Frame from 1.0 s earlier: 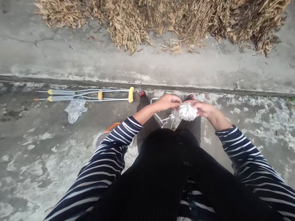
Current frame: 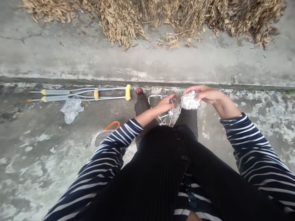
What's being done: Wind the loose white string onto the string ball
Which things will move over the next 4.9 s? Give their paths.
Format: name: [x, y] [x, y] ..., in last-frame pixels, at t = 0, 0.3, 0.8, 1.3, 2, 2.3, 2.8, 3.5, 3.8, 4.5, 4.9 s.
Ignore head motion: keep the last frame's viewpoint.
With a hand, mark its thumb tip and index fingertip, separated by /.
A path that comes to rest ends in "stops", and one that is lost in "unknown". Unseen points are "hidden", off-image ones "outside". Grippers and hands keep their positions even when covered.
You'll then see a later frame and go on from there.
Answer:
white string ball: [190, 101] [198, 84] [202, 64] [200, 54] [199, 42] [184, 78] [179, 107] [188, 97] [192, 104] [206, 82] [217, 58]
loose white string: [168, 115] [167, 111] [172, 109] [172, 108] [172, 104] [164, 104] [159, 107] [167, 112] [165, 112] [166, 105] [168, 110]
left hand: [178, 104]/[180, 96] [191, 91]/[193, 86] [188, 84]/[187, 89] [188, 80]/[186, 85] [182, 83]/[180, 89] [173, 74]/[171, 81] [164, 87]/[164, 83] [180, 93]/[180, 92] [176, 96]/[175, 96] [178, 88]/[176, 92] [178, 95]/[177, 99]
right hand: [192, 101]/[183, 95] [202, 83]/[195, 75] [200, 67]/[208, 54] [190, 67]/[206, 40] [193, 57]/[194, 36] [183, 87]/[178, 74] [185, 110]/[171, 102] [193, 95]/[182, 85] [196, 102]/[187, 96] [213, 83]/[205, 71] [220, 65]/[226, 46]

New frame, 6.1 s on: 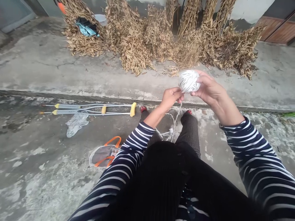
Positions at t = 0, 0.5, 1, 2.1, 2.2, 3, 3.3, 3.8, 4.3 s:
white string ball: [189, 81] [201, 74] [224, 69] [187, 97] [184, 106] [186, 109] [187, 102] [206, 85] [240, 50]
loose white string: [172, 123] [167, 123] [160, 112] [168, 123] [167, 121] [167, 122] [168, 124] [172, 118] [171, 116]
left hand: [188, 91]/[183, 96] [172, 111]/[170, 115] [161, 92]/[163, 87] [174, 110]/[171, 113] [171, 104]/[168, 108] [173, 99]/[175, 96] [182, 104]/[184, 99] [185, 94]/[184, 98] [185, 95]/[182, 99]
right hand: [192, 82]/[190, 75] [204, 75]/[202, 68] [229, 72]/[229, 59] [187, 104]/[186, 97] [184, 112]/[182, 105] [190, 109]/[183, 101] [193, 101]/[185, 96] [213, 85]/[208, 77] [243, 51]/[242, 41]

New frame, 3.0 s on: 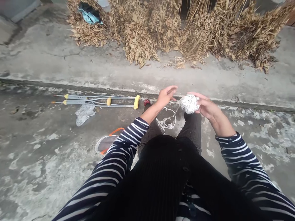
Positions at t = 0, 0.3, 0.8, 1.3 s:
white string ball: [189, 104] [191, 97] [215, 78] [262, 34]
loose white string: [169, 117] [170, 118] [174, 113] [173, 111]
left hand: [177, 93]/[179, 90] [186, 98]/[189, 93] [190, 88]/[188, 92] [189, 89]/[186, 93]
right hand: [194, 104]/[187, 95] [198, 96]/[190, 91] [222, 79]/[218, 69] [266, 35]/[267, 21]

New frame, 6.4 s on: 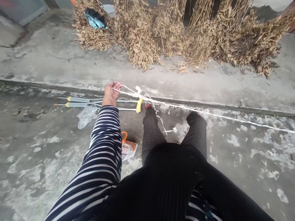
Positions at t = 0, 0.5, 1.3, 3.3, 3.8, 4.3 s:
loose white string: [157, 95] [160, 107] [174, 117] [175, 100] [180, 96] [168, 106]

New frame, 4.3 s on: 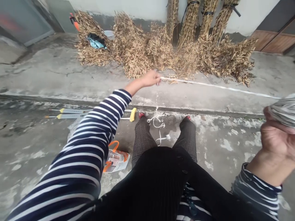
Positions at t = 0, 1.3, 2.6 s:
white string ball: hidden [201, 85] [185, 97]
loose white string: [157, 112] [163, 126] [161, 128]
left hand: [160, 80]/[160, 84] [168, 114]/[169, 118] [174, 114]/[171, 118]

